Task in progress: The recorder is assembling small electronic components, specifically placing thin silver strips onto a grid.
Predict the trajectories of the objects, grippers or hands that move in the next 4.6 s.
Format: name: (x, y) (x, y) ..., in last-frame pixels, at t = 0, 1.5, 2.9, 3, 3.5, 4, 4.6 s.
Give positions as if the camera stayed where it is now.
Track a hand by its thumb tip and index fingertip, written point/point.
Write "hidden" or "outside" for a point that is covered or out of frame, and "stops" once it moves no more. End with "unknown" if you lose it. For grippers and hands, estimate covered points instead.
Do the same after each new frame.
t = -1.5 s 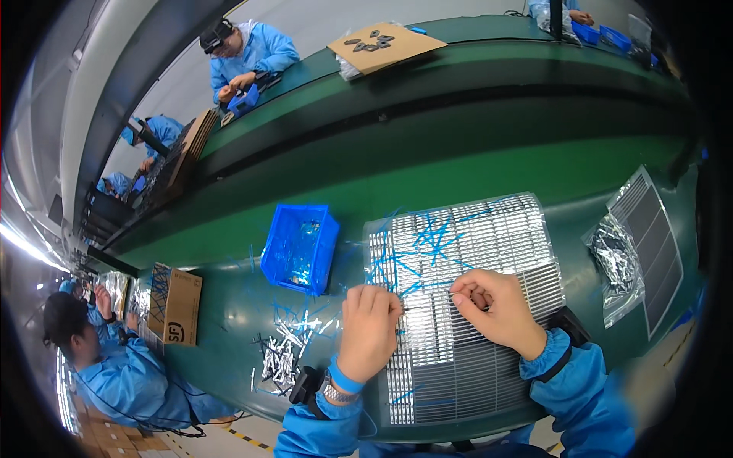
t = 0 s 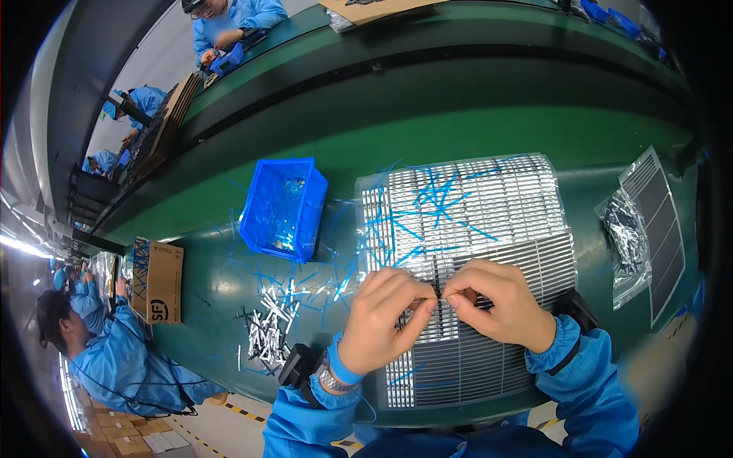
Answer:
thin silver strip: (440, 298) (440, 302) (454, 273) (455, 275) (449, 318) (446, 344) (448, 344)
left hand: (432, 303)/(429, 298) (427, 311)/(421, 316) (322, 254)/(267, 219) (324, 254)/(273, 220) (402, 303)/(404, 296) (416, 321)/(416, 314) (418, 323)/(416, 317)
right hand: (451, 301)/(450, 294) (457, 302)/(459, 289) (472, 272)/(474, 268) (472, 273)/(475, 269) (476, 311)/(477, 306) (478, 343)/(478, 339) (480, 343)/(480, 339)

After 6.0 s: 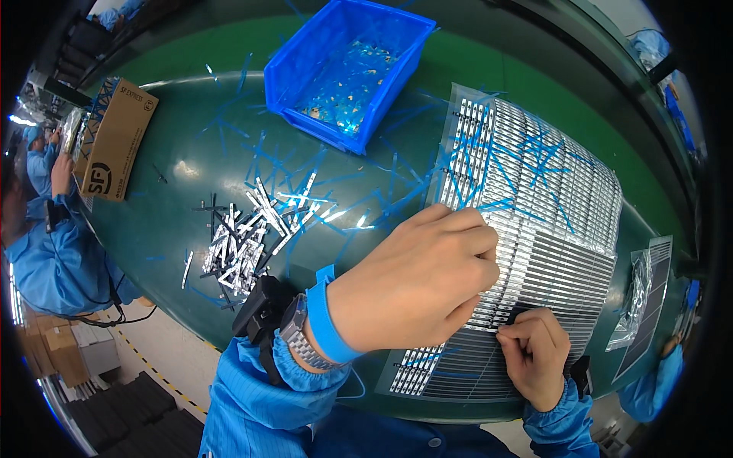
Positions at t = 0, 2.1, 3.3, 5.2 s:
left hand: (467, 297)/(476, 290) (462, 323)/(502, 292) (468, 326)/(504, 286) (287, 242)/(273, 207)
right hand: (498, 336)/(506, 333) (491, 340)/(500, 332) (513, 331)/(518, 322) (484, 321)/(511, 305)

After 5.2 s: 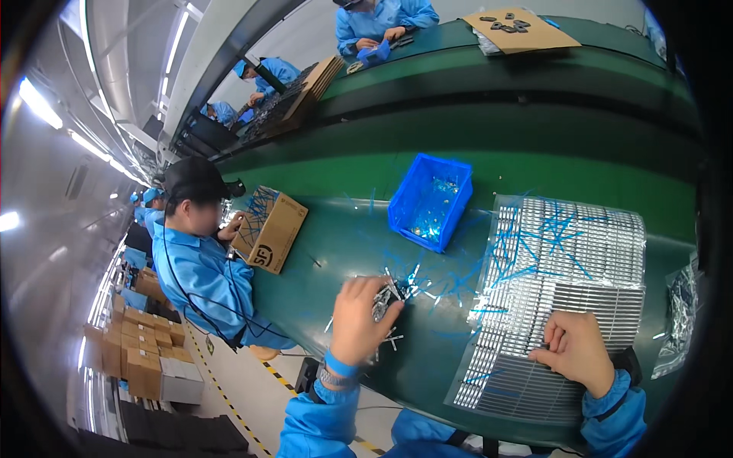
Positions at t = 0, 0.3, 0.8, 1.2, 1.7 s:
thin silver strip: hidden hidden (395, 285) (545, 318) (551, 309)
left hand: (400, 304)/(393, 284) (395, 300)/(382, 274) (402, 294)/(390, 293) (537, 320)/(535, 310) (552, 318)/(556, 309)
right hand: (531, 358)/(551, 344) (530, 359)/(550, 347) (531, 361)/(551, 348) (553, 324)/(548, 327) (560, 328)/(555, 317)

